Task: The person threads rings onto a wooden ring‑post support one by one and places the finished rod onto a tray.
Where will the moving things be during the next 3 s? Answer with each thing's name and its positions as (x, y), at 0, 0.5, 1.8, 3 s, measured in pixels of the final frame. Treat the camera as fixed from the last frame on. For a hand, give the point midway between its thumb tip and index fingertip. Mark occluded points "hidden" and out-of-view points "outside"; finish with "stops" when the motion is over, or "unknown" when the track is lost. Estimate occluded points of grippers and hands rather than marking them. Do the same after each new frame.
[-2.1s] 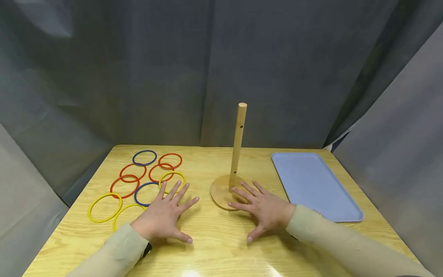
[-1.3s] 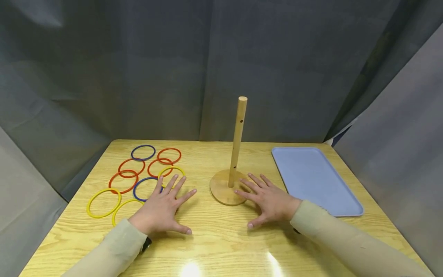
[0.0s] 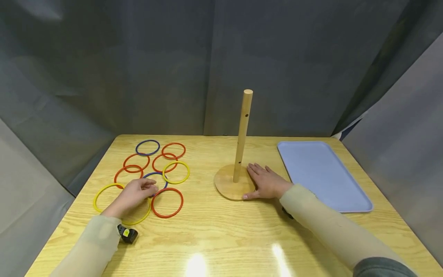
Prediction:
red plastic ring: (167, 203) (167, 203) (170, 203) (204, 131)
left hand: (166, 184) (167, 188) (169, 193) (197, 132)

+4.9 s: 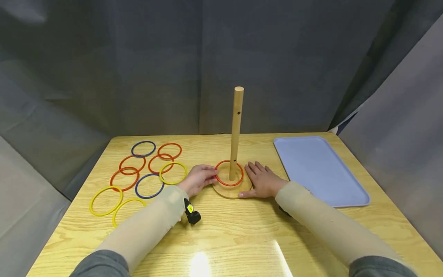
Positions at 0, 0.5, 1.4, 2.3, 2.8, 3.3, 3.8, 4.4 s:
yellow plastic ring: (131, 214) (131, 214) (131, 214) (131, 214) (131, 214) (134, 222) (134, 230) (153, 195)
left hand: (224, 170) (223, 174) (165, 158) (138, 191) (140, 192) (140, 197) (138, 212) (148, 193)

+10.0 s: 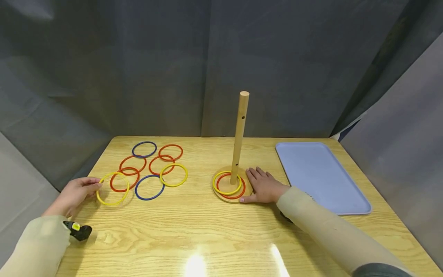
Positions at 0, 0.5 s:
yellow plastic ring: (113, 189) (144, 147)
left hand: (113, 182) (139, 151)

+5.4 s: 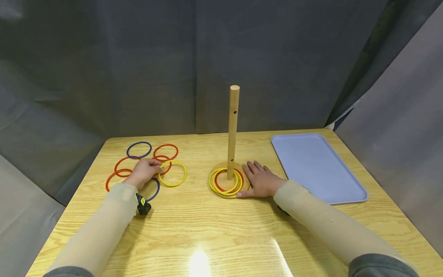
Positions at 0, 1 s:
yellow plastic ring: (172, 174) (190, 131)
left hand: (171, 166) (183, 135)

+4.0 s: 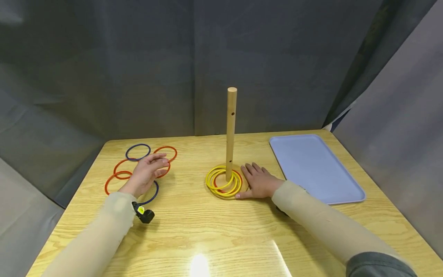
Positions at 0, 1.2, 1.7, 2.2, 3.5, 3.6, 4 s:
blue plastic ring: (144, 192) (144, 192) (143, 191) (151, 192) (158, 170) (160, 161) (173, 125)
left hand: (176, 157) (147, 176) (149, 174) (151, 178) (155, 165) (157, 158) (166, 130)

